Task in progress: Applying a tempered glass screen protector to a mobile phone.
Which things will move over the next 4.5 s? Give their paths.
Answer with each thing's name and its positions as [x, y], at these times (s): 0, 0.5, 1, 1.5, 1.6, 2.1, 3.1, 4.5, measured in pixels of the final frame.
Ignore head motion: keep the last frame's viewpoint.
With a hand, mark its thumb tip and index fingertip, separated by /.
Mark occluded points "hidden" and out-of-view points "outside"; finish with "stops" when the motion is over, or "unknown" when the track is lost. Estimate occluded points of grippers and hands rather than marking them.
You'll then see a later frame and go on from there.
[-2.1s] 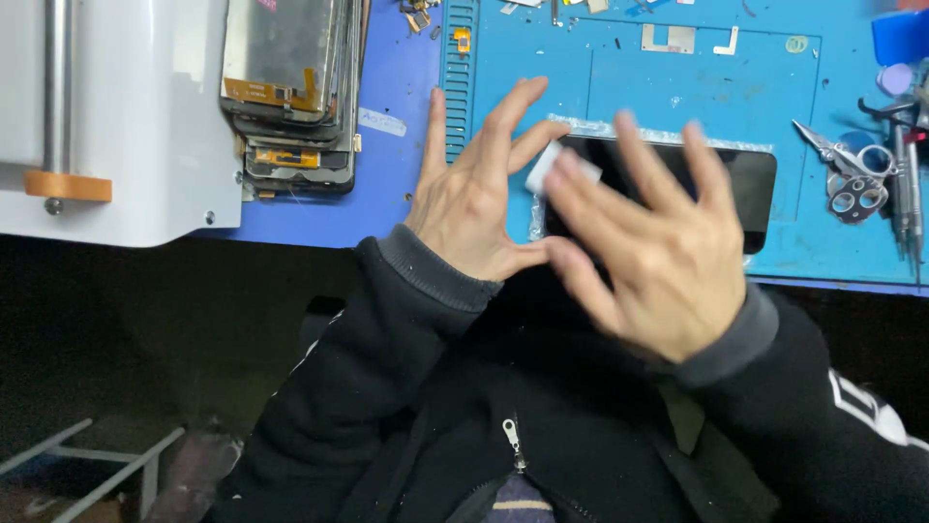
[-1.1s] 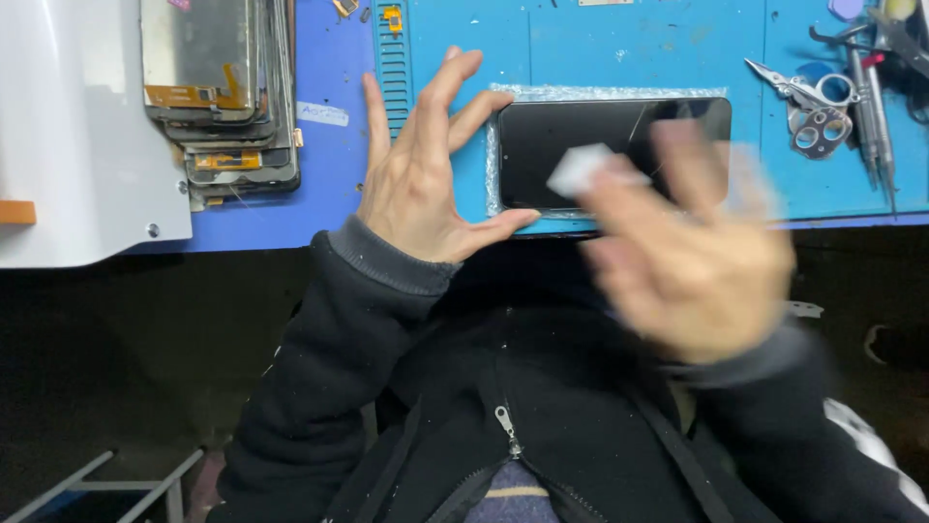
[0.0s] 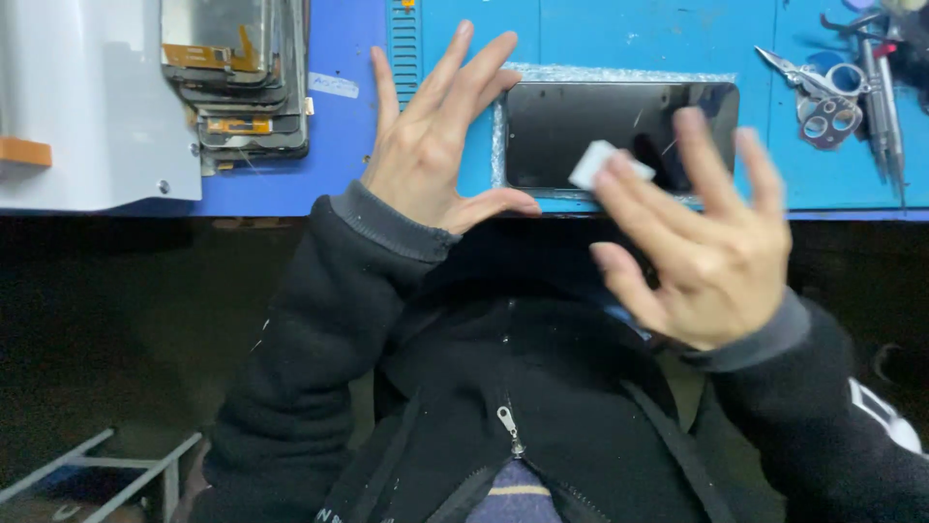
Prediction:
small white wipe pad: [602, 166] [514, 105] [517, 109] [532, 98] [729, 76] [559, 144] [750, 89] [748, 45]
left hand: [539, 224]/[504, 52] [543, 235]/[506, 70] [544, 209]/[511, 64] [544, 196]/[513, 56] [543, 199]/[512, 60] [543, 194]/[515, 56] [546, 196]/[516, 56] [546, 188]/[509, 44]
right hand: [612, 246]/[610, 172] [513, 208]/[514, 120] [519, 210]/[520, 121] [570, 177]/[590, 94] [644, 157]/[668, 79] [591, 223]/[613, 142] [716, 181]/[753, 116] [716, 154]/[748, 80]

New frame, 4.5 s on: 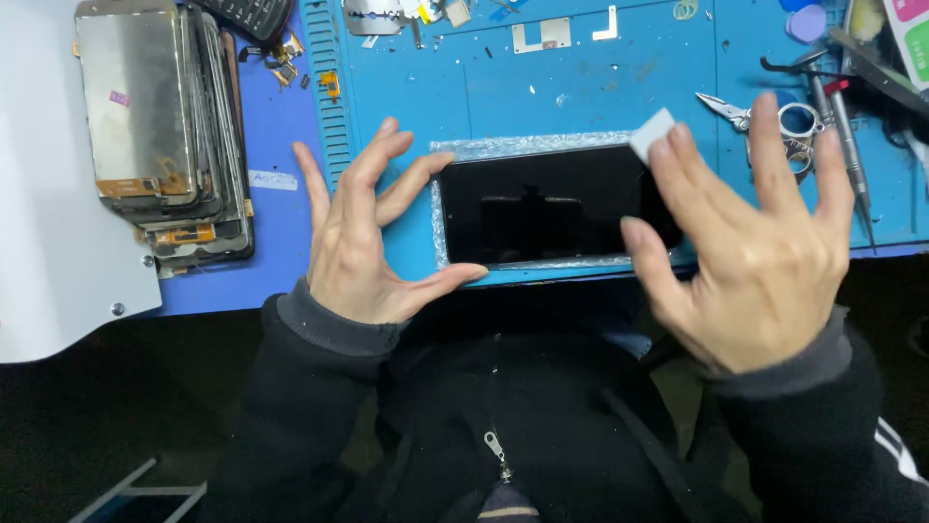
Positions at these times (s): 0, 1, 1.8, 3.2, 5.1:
small white wipe pad: [656, 137] [624, 187] [458, 231] [654, 256] [360, 170]
left hand: [483, 276]/[426, 150] [474, 301]/[406, 183] [473, 298]/[419, 189] [478, 300]/[426, 180] [674, 373]/[677, 225]
right hand: [638, 241]/[661, 170] [546, 259]/[549, 202] [472, 294]/[452, 231] [674, 296]/[660, 276] unknown

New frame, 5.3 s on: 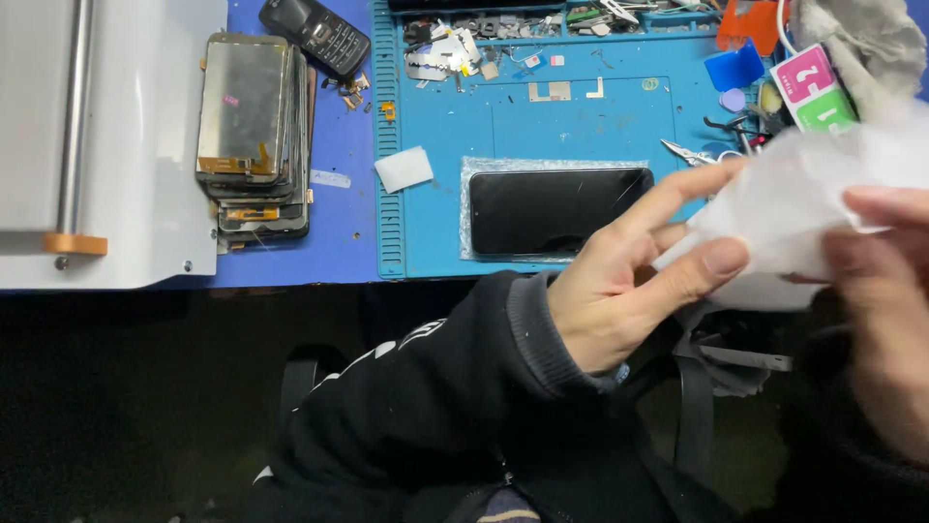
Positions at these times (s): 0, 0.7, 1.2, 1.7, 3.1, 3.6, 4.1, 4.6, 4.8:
large white tissue cloth: [798, 211] [614, 348] [595, 312] [572, 239] [504, 220] [554, 216] [548, 180] [506, 200] [477, 200]
left hand: [719, 265]/[713, 181] [594, 391]/[609, 361] [521, 306]/[499, 235] [510, 283]/[461, 150] [504, 270]/[470, 161] [497, 277]/[402, 153] [496, 278]/[415, 156] [498, 275]/[421, 159] [499, 271]/[428, 158]
right hand: [830, 252]/[848, 207] [632, 321]/[598, 302] [650, 251]/[652, 235] [592, 268]/[548, 228] [527, 256]/[486, 216] [593, 251]/[536, 213] [561, 216]/[518, 182] [542, 237]/[501, 208] [531, 226]/[490, 193]

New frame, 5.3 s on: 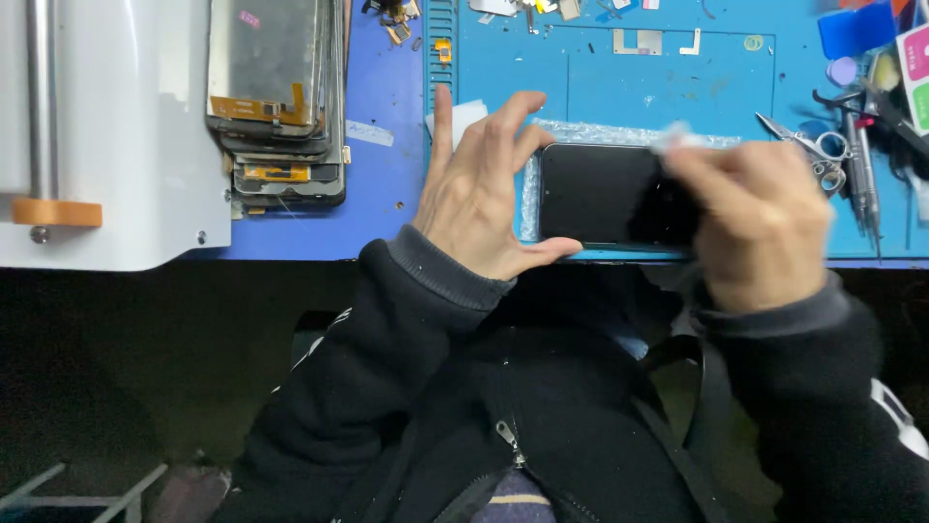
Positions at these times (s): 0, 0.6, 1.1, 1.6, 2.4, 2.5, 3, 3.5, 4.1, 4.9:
large white tissue cloth: [679, 144] [735, 228] [695, 155] [651, 167] [681, 310] [677, 304] [675, 291] [657, 380] [846, 234] [755, 154]
left hand: [573, 248]/[523, 101] [577, 239]/[539, 105] [575, 245]/[535, 107] [571, 245]/[536, 108] [668, 332]/[683, 269] [657, 310]/[673, 278] [654, 345]/[665, 322] [649, 350]/[668, 321] [655, 292]/[695, 233] [688, 240]/[729, 76]
right hand: [673, 186]/[638, 158] [643, 192]/[610, 146] [697, 199]/[665, 160] [638, 207]/[621, 180] [699, 306]/[707, 265] [680, 312]/[685, 261] [698, 310]/[649, 274] [662, 355]/[655, 339] [847, 248]/[847, 231] [742, 246]/[737, 187]

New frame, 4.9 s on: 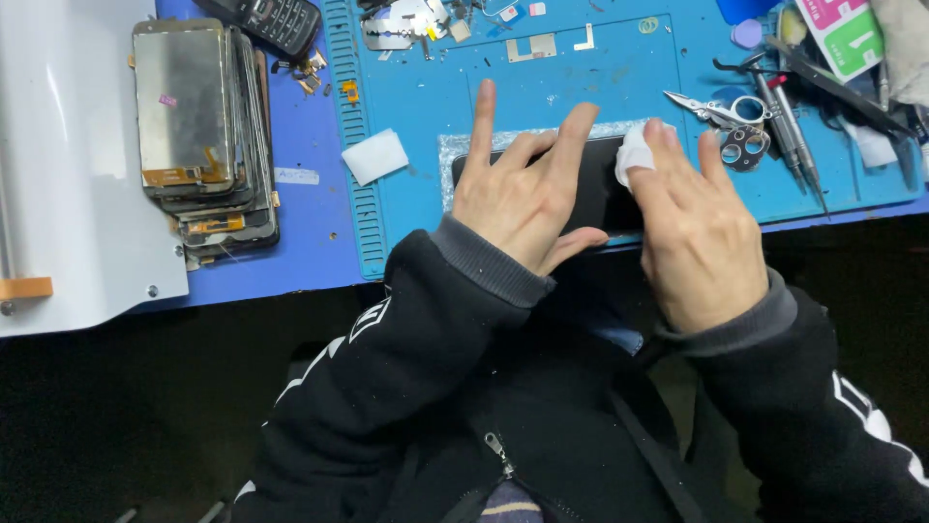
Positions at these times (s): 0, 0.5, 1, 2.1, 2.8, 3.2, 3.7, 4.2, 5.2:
large white tissue cloth: [636, 154] [637, 177] [620, 228] [642, 154] [609, 179] [614, 184] [593, 189] [562, 219] [584, 241]
black smartphone: [573, 186] [573, 186] [573, 186] [573, 186] [562, 199] [563, 212] stops
left hand: [602, 241]/[582, 93] [600, 242]/[578, 101] [593, 244]/[573, 102] [600, 248]/[569, 109] [506, 266]/[440, 135] [499, 273]/[435, 145] [505, 275]/[398, 116] [502, 270]/[411, 130] [498, 277]/[432, 153]
right hand: [648, 238]/[626, 186] [641, 234]/[631, 179] [637, 249]/[631, 198] [649, 232]/[638, 179] [632, 236]/[598, 181] [638, 234]/[604, 177] [610, 241]/[578, 183] [537, 245]/[503, 193] [585, 291]/[533, 242]

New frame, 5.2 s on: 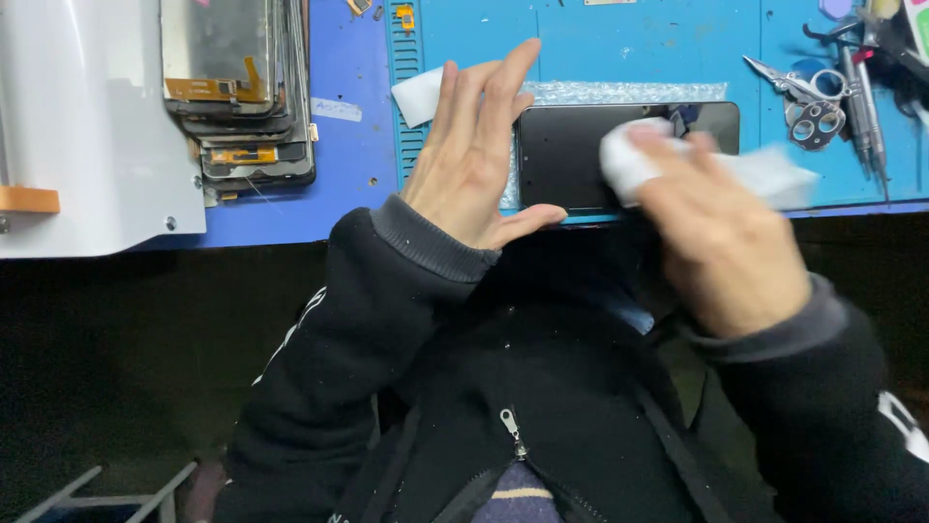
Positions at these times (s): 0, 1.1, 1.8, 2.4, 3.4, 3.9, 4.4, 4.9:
large white tissue cloth: [697, 160] [772, 189] [801, 189] [744, 147] outside outside hidden hidden
left hand: [558, 212]/[525, 44] [532, 209]/[523, 77] [534, 209]/[525, 69] [532, 203]/[522, 52] [528, 192]/[517, 37] [500, 177]/[552, 102] [479, 218]/[500, 171] [472, 213]/[467, 125]
right hand: [659, 231]/[615, 169] [730, 247]/[696, 172] [711, 244]/[669, 181] [648, 214]/[637, 155] [928, 165]/[915, 80] outside outside outside

